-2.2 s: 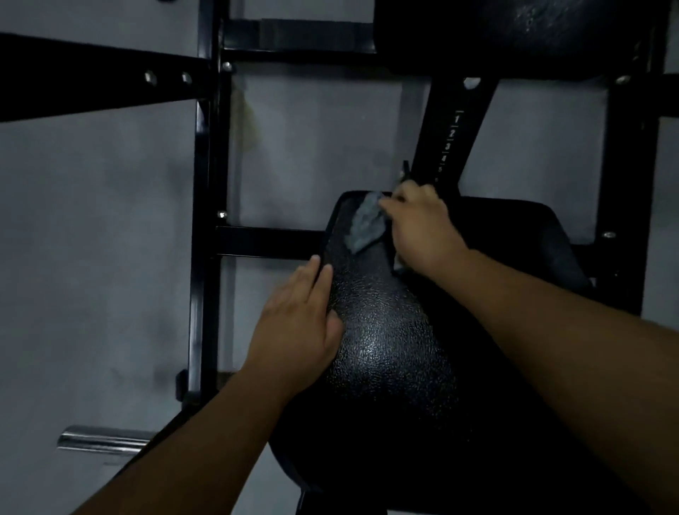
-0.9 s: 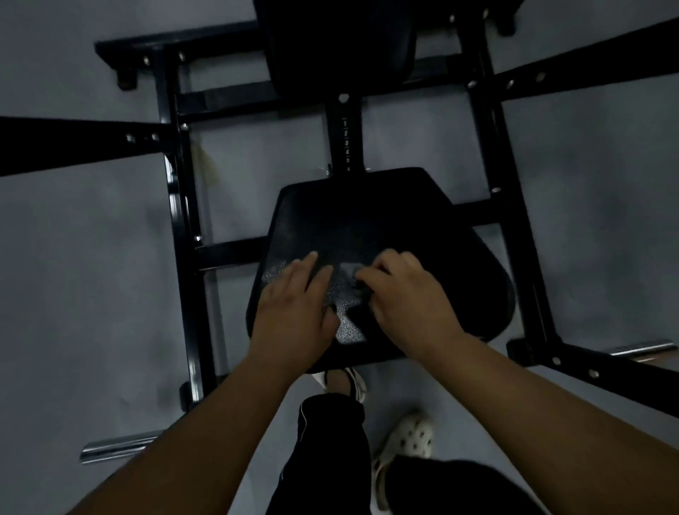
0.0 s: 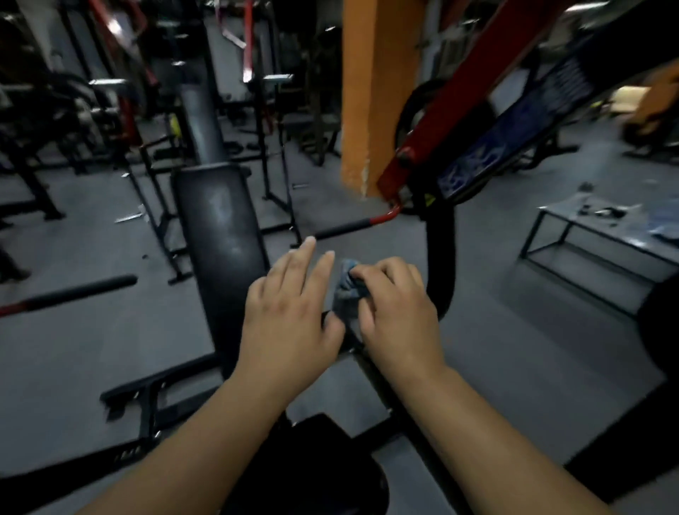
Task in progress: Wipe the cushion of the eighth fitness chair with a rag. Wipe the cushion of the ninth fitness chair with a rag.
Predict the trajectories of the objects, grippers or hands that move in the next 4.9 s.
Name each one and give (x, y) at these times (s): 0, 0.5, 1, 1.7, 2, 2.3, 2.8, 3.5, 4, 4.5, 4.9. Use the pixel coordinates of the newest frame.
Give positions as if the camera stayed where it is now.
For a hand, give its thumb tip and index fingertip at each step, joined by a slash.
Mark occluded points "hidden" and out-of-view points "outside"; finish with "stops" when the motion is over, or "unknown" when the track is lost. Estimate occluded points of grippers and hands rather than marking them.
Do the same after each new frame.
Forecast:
blue-grey rag: (348, 289) outside hidden hidden hidden hidden hidden hidden hidden hidden hidden
left hand: (333, 318)/(324, 258) outside unknown
right hand: (367, 293)/(357, 273) outside unknown

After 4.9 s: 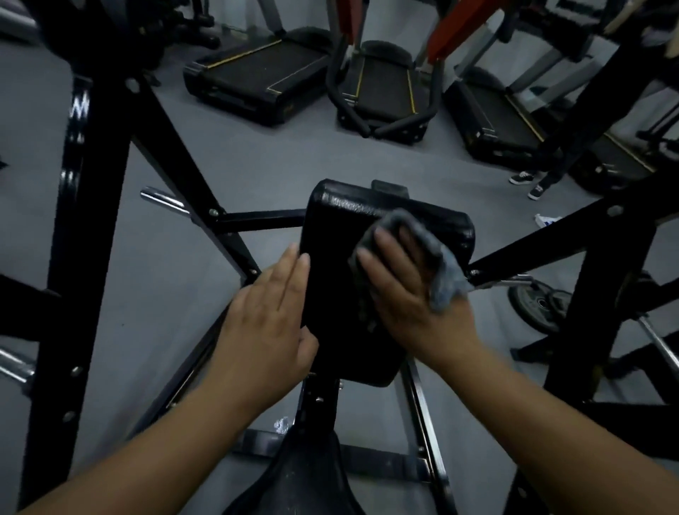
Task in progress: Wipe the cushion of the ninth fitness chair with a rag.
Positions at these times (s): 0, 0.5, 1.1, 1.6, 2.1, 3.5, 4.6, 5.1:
blue-grey rag: (416, 253) (371, 238) (416, 291) (410, 283) (339, 293) (363, 356) (306, 444) (300, 442)
left hand: (305, 331)/(298, 259) (307, 380)/(286, 320) (333, 386)/(308, 327) (346, 416)/(312, 369) (349, 398)/(318, 355) (336, 450)/(329, 404) (277, 492)/(288, 448) (268, 486)/(272, 453)
right hand: (380, 273)/(371, 238) (320, 280)/(307, 238) (389, 321)/(369, 292) (381, 311)/(363, 283) (320, 330)/(297, 303) (361, 382)/(332, 368) (308, 446)/(308, 422) (283, 477)/(283, 452)

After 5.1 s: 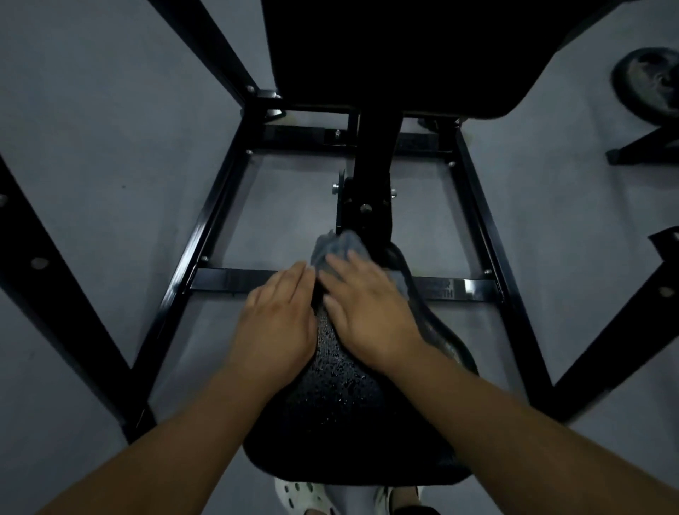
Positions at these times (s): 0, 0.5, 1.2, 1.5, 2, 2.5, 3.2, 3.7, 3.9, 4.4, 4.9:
blue-grey rag: (345, 255) (369, 297) (289, 351) (258, 360) (339, 400) (459, 339) (413, 382) (400, 360) (428, 380) (411, 301) (384, 237)
left hand: (309, 310)/(308, 274) (316, 325)/(311, 292) (244, 405)/(248, 340) (231, 417)/(239, 362) (280, 441)/(293, 381) (354, 434)/(361, 376) (352, 397)/(354, 345) (368, 396)/(366, 342) (356, 390)/(355, 340) (329, 358)/(328, 314) (306, 352)/(301, 315)
right hand: (327, 298)/(323, 272) (377, 358)/(367, 320) (289, 422)/(280, 374) (244, 438)/(243, 392) (365, 490)/(335, 431) (450, 408)/(447, 353) (406, 417)/(421, 378) (422, 357)/(438, 315) (399, 424)/(399, 373) (384, 320)/(383, 282) (326, 267)/(327, 238)

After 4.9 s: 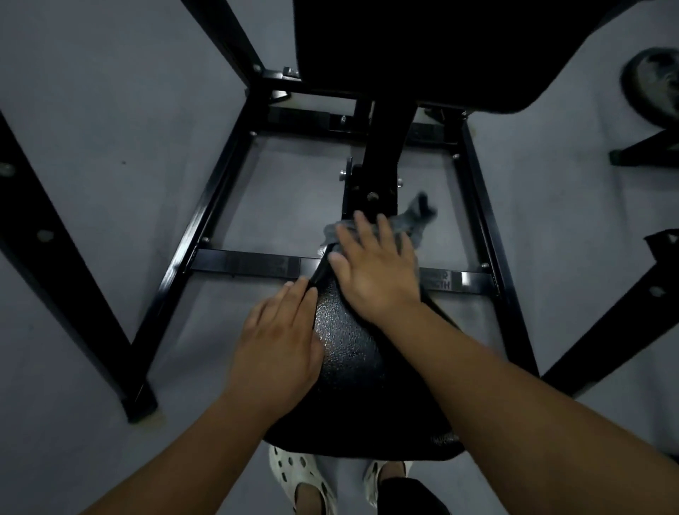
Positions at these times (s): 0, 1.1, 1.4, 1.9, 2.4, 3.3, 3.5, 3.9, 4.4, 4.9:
blue-grey rag: (390, 225) (350, 373) (361, 370) (418, 383) (394, 411) hidden hidden hidden hidden hidden
left hand: (311, 333)/(306, 298) (247, 386)/(257, 329) (276, 399)/(283, 342) (313, 399)/(319, 343) (343, 413)/(336, 330) unknown
right hand: (332, 252)/(334, 224) (335, 417)/(332, 366) (337, 449)/(325, 401) (427, 456)/(412, 393) (417, 454)/(391, 441) unknown

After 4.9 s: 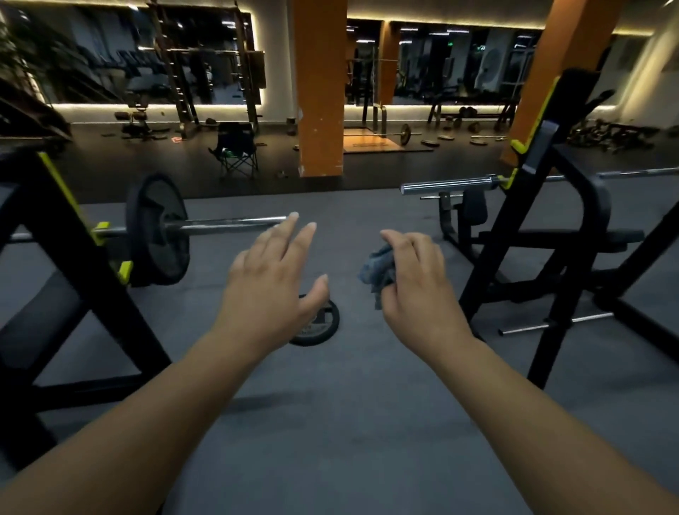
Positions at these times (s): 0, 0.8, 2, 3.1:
blue-grey rag: (378, 272) (336, 153) (159, 171) (190, 230)
left hand: (323, 276)/(308, 225) (321, 153)/(312, 142) (169, 172)/(148, 175) (202, 221)/(211, 227)
right hand: (396, 281)/(386, 234) (342, 155)/(337, 138) (164, 171)/(147, 165) (184, 230)/(188, 231)

